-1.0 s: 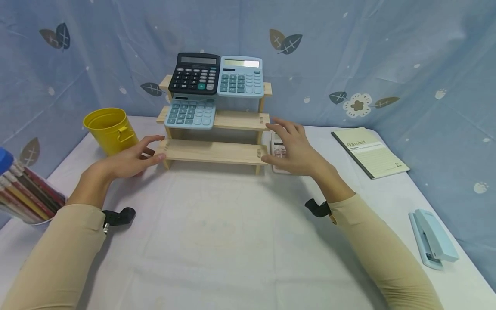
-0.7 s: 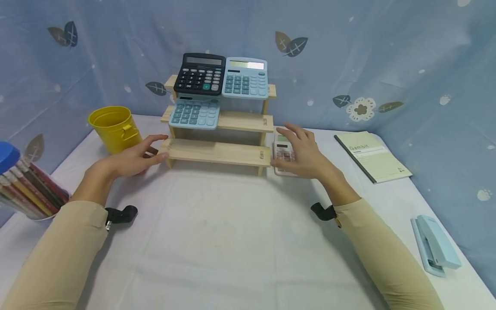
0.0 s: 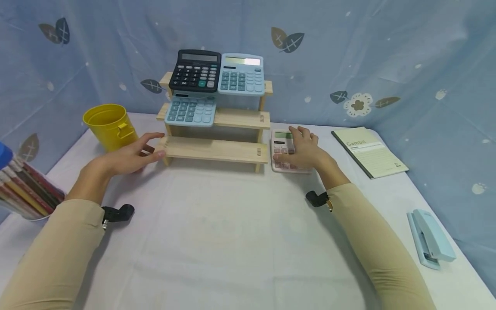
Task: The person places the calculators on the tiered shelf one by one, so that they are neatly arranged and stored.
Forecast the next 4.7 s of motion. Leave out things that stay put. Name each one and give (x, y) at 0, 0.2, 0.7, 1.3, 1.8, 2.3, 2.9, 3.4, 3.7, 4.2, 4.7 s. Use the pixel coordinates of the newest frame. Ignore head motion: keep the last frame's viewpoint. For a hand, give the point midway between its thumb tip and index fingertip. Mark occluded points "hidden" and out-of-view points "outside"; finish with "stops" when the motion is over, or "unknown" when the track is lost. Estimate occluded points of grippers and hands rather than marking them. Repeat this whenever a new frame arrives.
pink calculator: (289, 151) (289, 150) (289, 149) (297, 146) (302, 139) (299, 134) (274, 132) (261, 129) (255, 126) (242, 120) (241, 116)
right hand: (284, 142) (285, 143) (285, 147) (300, 139) (303, 136) (300, 133) (278, 133) (263, 129) (257, 126) (238, 128) (236, 126)

